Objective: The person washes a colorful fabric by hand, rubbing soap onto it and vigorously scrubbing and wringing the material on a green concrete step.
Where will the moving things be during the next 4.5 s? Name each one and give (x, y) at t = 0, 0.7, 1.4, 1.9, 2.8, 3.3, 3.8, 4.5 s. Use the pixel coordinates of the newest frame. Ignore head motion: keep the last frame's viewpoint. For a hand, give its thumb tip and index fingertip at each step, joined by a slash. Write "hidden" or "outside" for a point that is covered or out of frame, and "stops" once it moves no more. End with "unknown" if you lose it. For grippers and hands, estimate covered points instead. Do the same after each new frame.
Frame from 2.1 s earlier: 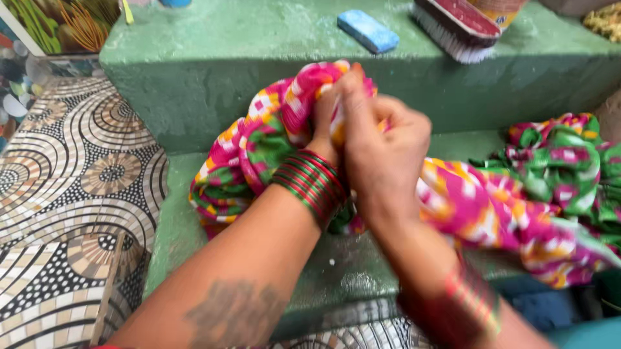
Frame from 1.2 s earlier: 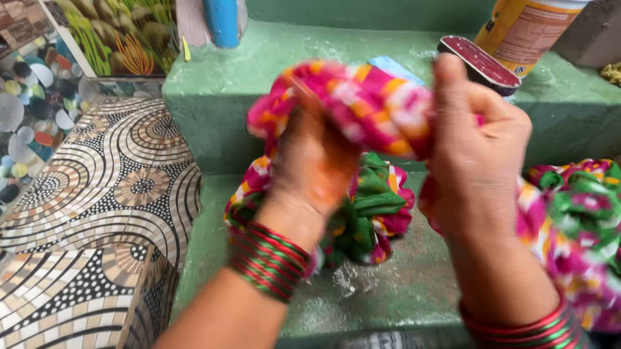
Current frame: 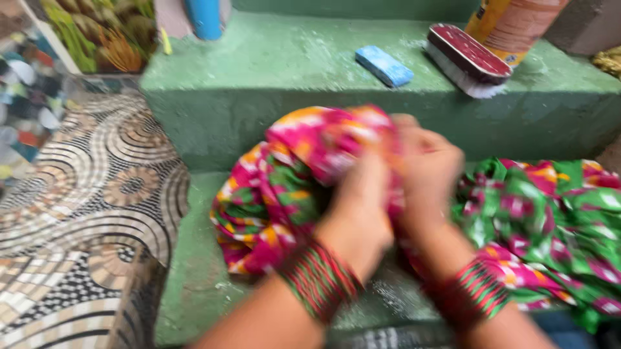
pink and green patterned fabric: (325, 155) (321, 152) (343, 181) (354, 167) (327, 169) (318, 176) (317, 185) (309, 167)
left hand: (371, 130)/(382, 144) (371, 118)/(381, 133) (272, 104)/(290, 104) (289, 88)/(319, 94) (366, 142)/(388, 150) (370, 146)/(388, 171) (380, 164)/(384, 179) (353, 144)/(363, 165)
right hand: (403, 116)/(396, 147) (397, 118)/(390, 153) (470, 161)/(507, 120) (384, 208)/(358, 151) (474, 96)/(442, 136) (374, 164)/(371, 191) (405, 138)/(391, 156) (351, 171)/(346, 186)

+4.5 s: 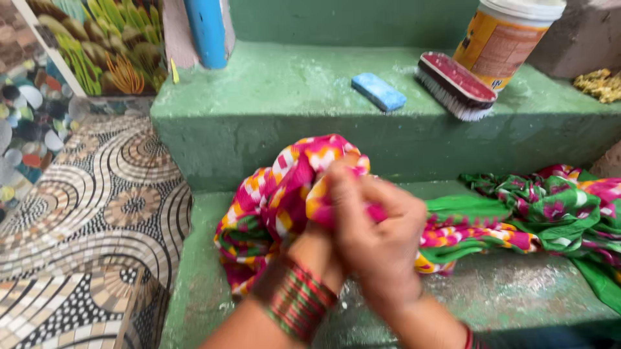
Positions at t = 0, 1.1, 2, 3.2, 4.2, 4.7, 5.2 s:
pink and green patterned fabric: (306, 189) (355, 201) (301, 208) (307, 205) (341, 141) (361, 201) (351, 195)
left hand: (347, 167)/(356, 187) (321, 138)/(353, 142) (345, 173)/(358, 191) (357, 181)/(370, 201) (293, 126)/(371, 106) (323, 137)/(345, 146) (281, 111)/(302, 124)
right hand: (345, 193)/(341, 207) (357, 161)/(361, 136) (360, 172)/(356, 183) (376, 164)/(372, 187) (438, 86)/(404, 150) (352, 221)/(363, 160) (414, 213)/(404, 192)

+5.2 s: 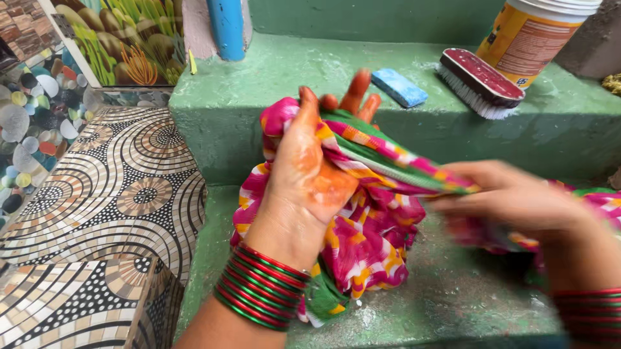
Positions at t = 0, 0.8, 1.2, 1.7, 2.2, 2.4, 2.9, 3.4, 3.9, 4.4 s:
pink and green patterned fabric: (374, 184) (320, 171) (328, 170) (371, 214) (376, 204) (365, 194) (377, 202) (406, 205) (403, 182) (315, 198)
left hand: (307, 95)/(329, 108) (391, 125)/(393, 155) (393, 126)/(398, 158) (303, 125)/(315, 133) (204, 101)/(230, 98) (196, 99)/(223, 105) (232, 93)/(255, 106) (377, 110)/(379, 142) (317, 136)/(346, 160) (378, 165)/(393, 176)
right hand: (437, 205)/(426, 184) (399, 156)/(393, 191) (419, 161)/(399, 185) (504, 271)/(483, 221) (572, 220)/(554, 184) (602, 189)/(599, 154) (514, 265)/(506, 237) (487, 205)/(430, 125) (488, 146)/(473, 113) (400, 158)/(385, 175)

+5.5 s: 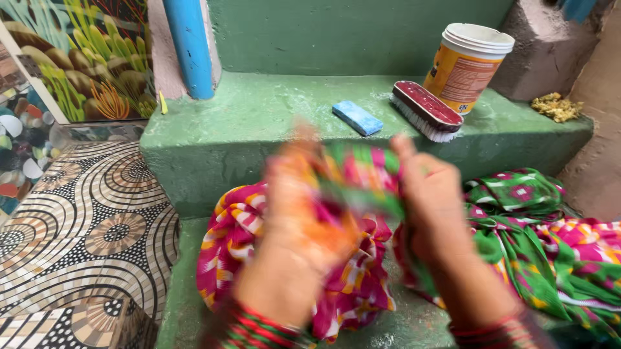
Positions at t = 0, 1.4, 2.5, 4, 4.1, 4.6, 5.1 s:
pink and green patterned fabric: (359, 208) (302, 232) (321, 216) (384, 261) (367, 256) (349, 214) (371, 269)
left hand: (336, 178)/(349, 186) (373, 181)/(384, 204) (426, 151)/(427, 161) (422, 164)/(429, 159) (386, 136)/(403, 144) (415, 144)/(433, 161) (400, 140)/(420, 158)
right hand: (404, 142)/(398, 180) (384, 180)/(379, 209) (444, 135)/(448, 180) unknown

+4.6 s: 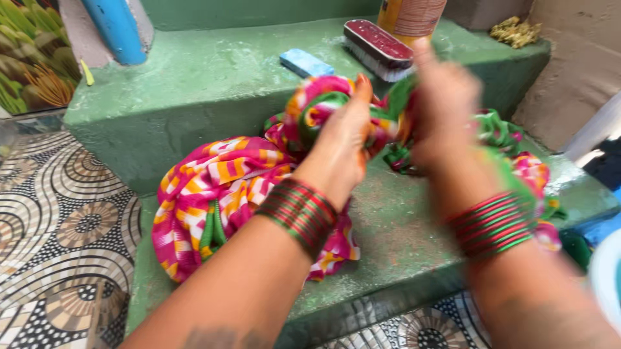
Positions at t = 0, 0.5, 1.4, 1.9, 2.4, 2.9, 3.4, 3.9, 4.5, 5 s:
pink and green patterned fabric: (291, 160) (319, 212) (292, 172) (261, 149) (328, 155) (306, 152) (337, 210) (290, 151) (342, 99) (305, 168)
left hand: (354, 77)/(375, 94) (336, 72)/(357, 89) (358, 103)/(366, 122) (354, 80)/(370, 89) outside/(338, 4) (376, 55)/(397, 70) (360, 45)/(375, 66) (357, 72)/(373, 74) (316, 53)/(332, 62) outside
right hand: (410, 54)/(413, 78) (356, 71)/(358, 115) (378, 81)/(379, 120) (378, 44)/(355, 71) (433, 36)/(405, 16) (396, 34)/(399, 74) (351, 49)/(353, 93) (377, 25)/(366, 69) outside/(362, 30) (348, 151)/(335, 133)

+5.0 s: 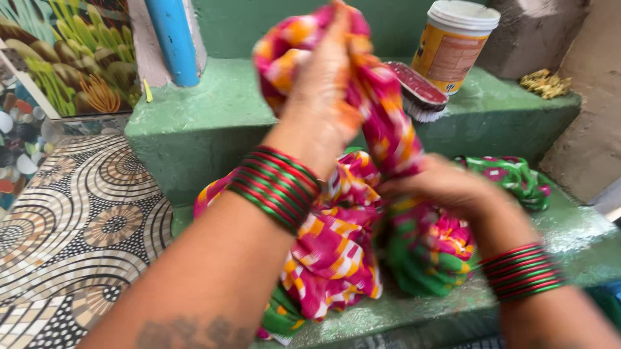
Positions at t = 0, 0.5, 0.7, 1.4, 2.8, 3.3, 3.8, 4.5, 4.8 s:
pink and green patterned fabric: (344, 199) (310, 170) (305, 173) (303, 175) (309, 171) (336, 198) (299, 171) (296, 171) (302, 173)
left hand: (346, 11)/(360, 38) (404, 115)/(422, 135) (392, 98)/(409, 122) (405, 109)/(418, 123) (416, 130)/(418, 129) (338, 47)/(358, 65) (393, 99)/(409, 111) (395, 100)/(411, 118) (406, 97)/(425, 109)
right hand: (385, 187)/(372, 168) (398, 112)/(398, 134) (412, 111)/(402, 147) (409, 99)/(403, 133) (412, 37)/(384, 77) (444, 128)/(434, 115) (404, 87)/(400, 114) (409, 90)/(403, 126) (410, 69)/(410, 111)

